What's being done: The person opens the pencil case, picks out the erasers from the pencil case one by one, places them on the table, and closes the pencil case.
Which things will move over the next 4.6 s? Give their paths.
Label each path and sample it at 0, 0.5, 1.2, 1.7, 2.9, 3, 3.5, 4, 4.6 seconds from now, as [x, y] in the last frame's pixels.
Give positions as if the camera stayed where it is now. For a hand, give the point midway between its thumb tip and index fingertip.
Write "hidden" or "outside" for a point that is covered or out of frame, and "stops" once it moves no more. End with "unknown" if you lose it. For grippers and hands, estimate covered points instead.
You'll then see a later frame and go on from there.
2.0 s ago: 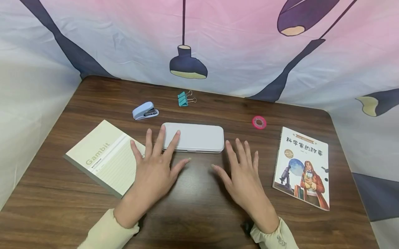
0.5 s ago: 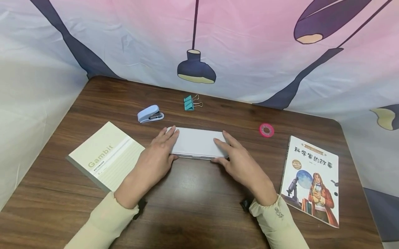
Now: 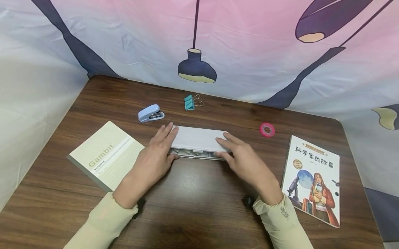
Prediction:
white pencil case: [198, 142] [197, 143] [197, 137] [199, 133] stops
left hand: [172, 141] [166, 135] [164, 134] [167, 136] [171, 138] [171, 138] unknown
right hand: [212, 146] [213, 140] [217, 122] [217, 113] [216, 108] [215, 108] [216, 107] [231, 115] [224, 148]

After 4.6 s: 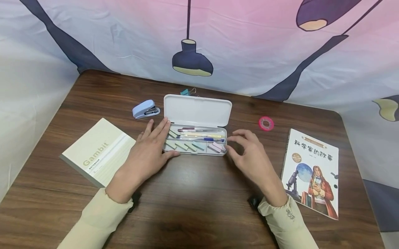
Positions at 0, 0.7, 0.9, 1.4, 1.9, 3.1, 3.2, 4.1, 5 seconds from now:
pink eraser: [219, 147] [219, 147] [220, 147] [220, 147] [220, 146] [245, 144] [247, 144] [247, 146] [246, 148]
right hand: [222, 144] [219, 148] [219, 149] [219, 149] [219, 149] [245, 147] [246, 147] [247, 149] [246, 152]

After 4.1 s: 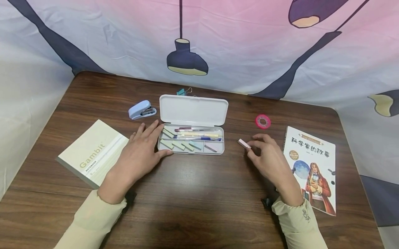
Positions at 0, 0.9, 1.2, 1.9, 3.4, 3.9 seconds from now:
right hand: [244, 147] [243, 150] [243, 149] [241, 147] [210, 148] [207, 149]

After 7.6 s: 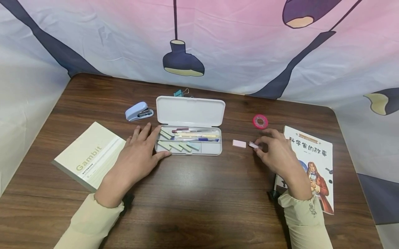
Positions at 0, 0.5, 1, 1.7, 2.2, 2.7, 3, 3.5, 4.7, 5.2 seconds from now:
right hand: [252, 147] [251, 149] [250, 149] [248, 149] [233, 147] [219, 149] [212, 149] [200, 148] [189, 147] [190, 148]

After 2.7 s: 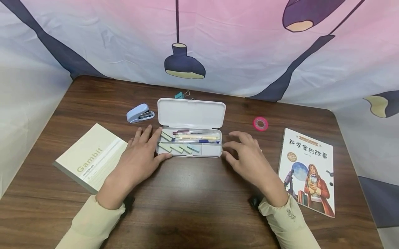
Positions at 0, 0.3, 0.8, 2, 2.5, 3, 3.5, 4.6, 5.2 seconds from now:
light blue eraser: [193, 149] [193, 149] [193, 149] [194, 148] [194, 148] [195, 147] [202, 147] [229, 148] [237, 152]
right hand: [219, 151] [213, 151] [200, 150] [190, 149] [191, 150] [193, 149] [199, 149] [228, 151] [235, 153]

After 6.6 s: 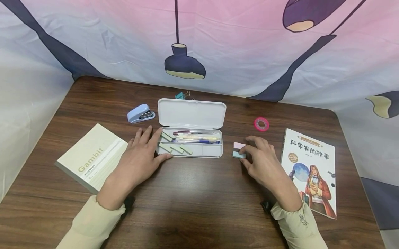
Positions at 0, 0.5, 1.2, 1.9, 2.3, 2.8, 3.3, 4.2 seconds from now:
right hand: [238, 158] [237, 159] [222, 150] [197, 149] [187, 149] [182, 151] [183, 151] [185, 149]

